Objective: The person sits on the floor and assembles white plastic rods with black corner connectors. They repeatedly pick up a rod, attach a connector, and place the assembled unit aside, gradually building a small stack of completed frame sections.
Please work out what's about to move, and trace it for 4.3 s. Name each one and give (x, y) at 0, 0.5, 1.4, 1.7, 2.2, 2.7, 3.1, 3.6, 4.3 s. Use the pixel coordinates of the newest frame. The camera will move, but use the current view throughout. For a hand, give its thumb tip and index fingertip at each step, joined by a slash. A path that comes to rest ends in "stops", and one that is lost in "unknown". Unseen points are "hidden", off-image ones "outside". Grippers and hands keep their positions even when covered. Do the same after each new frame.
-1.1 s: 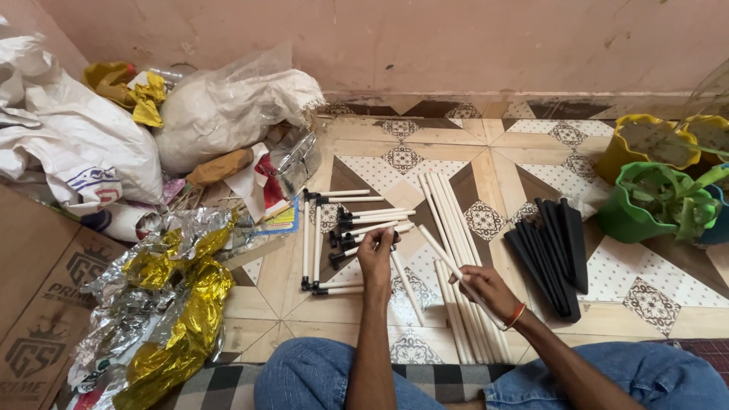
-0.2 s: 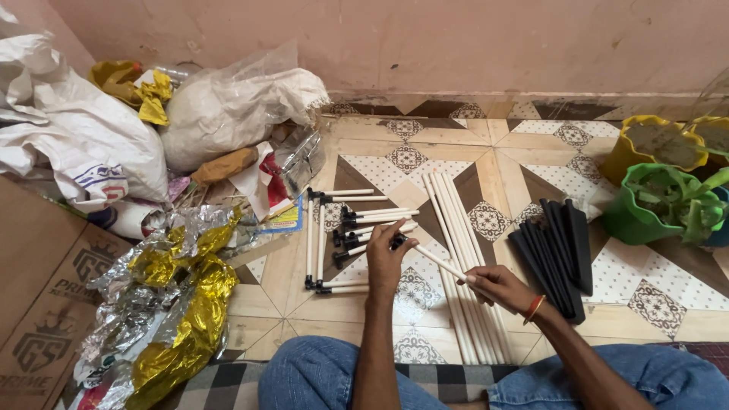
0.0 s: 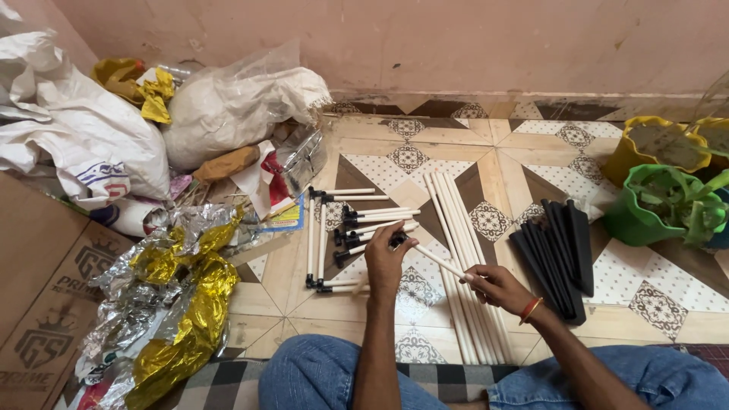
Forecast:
plain white plastic rod: (442, 263) (446, 259) (445, 259) (448, 262) (446, 264) (447, 265) (447, 266) (447, 266) (455, 276)
white rod with black corner connector: (379, 274) (379, 271) (380, 273) (381, 274) (380, 277) (384, 278) (386, 280) (387, 280) (394, 298)
left hand: (417, 243)/(403, 221) (407, 242)/(408, 225) (409, 240)/(408, 226) (412, 243)/(412, 228) (412, 245)/(411, 230) (412, 246)/(411, 231) (414, 247)/(411, 234) (414, 246)/(412, 234) (352, 258)/(353, 251)
right hand: (470, 277)/(463, 285) (471, 280)/(469, 278) (471, 281)/(469, 282) (474, 282)/(471, 282) (472, 286)/(470, 288) (472, 286)/(470, 287) (472, 286)/(471, 288) (471, 284)/(470, 286) (481, 289)/(479, 293)

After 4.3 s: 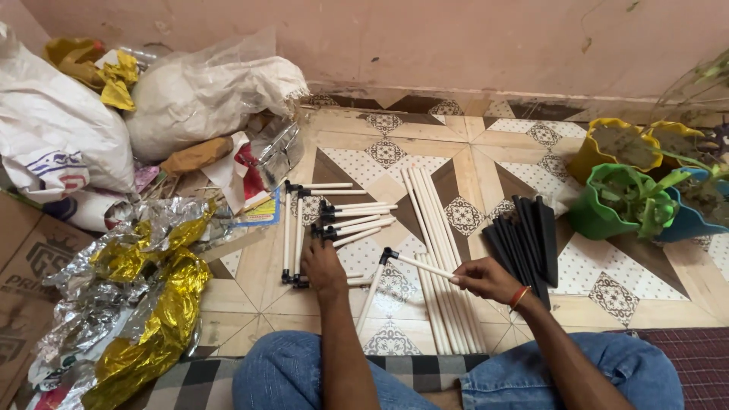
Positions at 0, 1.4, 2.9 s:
plain white plastic rod: (431, 269) (431, 235) (390, 225)
white rod with black corner connector: (371, 293) (373, 245) (314, 272)
white rod with black corner connector: (347, 239) (441, 228) (458, 296)
left hand: (329, 254)/(330, 246) (442, 260)/(446, 254) (392, 226)/(391, 218)
right hand: (456, 281)/(454, 285) (461, 260)/(454, 265) (466, 251)/(460, 240)

